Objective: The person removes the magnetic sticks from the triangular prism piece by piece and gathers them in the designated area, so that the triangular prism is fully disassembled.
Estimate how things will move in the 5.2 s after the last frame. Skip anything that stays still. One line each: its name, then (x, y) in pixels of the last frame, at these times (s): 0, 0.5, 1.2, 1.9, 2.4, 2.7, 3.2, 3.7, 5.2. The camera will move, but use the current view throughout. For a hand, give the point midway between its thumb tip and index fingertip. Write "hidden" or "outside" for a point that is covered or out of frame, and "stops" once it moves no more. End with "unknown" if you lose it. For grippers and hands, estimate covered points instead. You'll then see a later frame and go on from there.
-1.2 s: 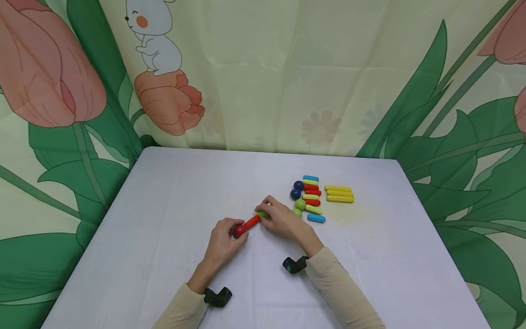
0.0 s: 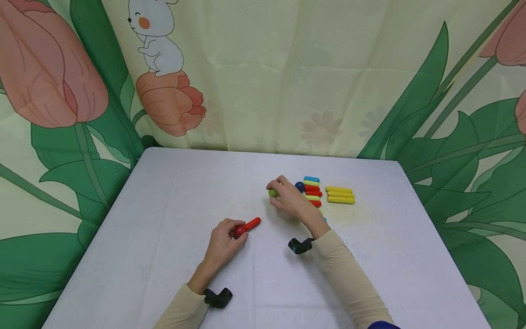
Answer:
green magnetic ball: (273, 193) (292, 177) (298, 177) stops
red magnetic stick: (253, 224) (253, 224) (252, 224) (252, 223) (252, 223) (252, 223) (253, 223) (253, 225) (268, 225)
right hand: (271, 195) (291, 176) (299, 176) (294, 176) (275, 190) (264, 205) (255, 227) (249, 228) (267, 229)

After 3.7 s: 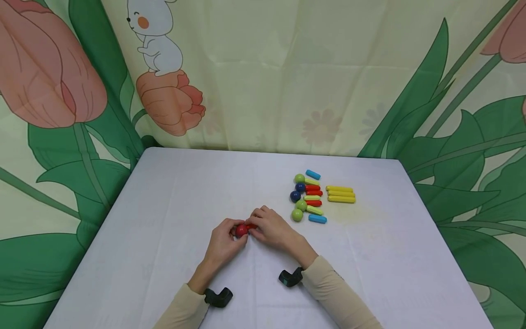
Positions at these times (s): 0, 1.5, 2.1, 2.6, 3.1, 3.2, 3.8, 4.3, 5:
red magnetic stick: (253, 226) (268, 225) (302, 228) (318, 227) stops
red magnetic ball: (242, 229) (241, 230) (242, 230) (243, 230) (243, 230) (244, 230) (248, 230) (252, 233) (254, 234)
left hand: (247, 231) (247, 230) (247, 230) (248, 231) (248, 231) (248, 231) (252, 231) (255, 232) (257, 235)
right hand: (250, 229) (268, 229) (302, 232) (318, 230) (320, 229) (317, 230) (267, 237) (254, 237) (256, 238)

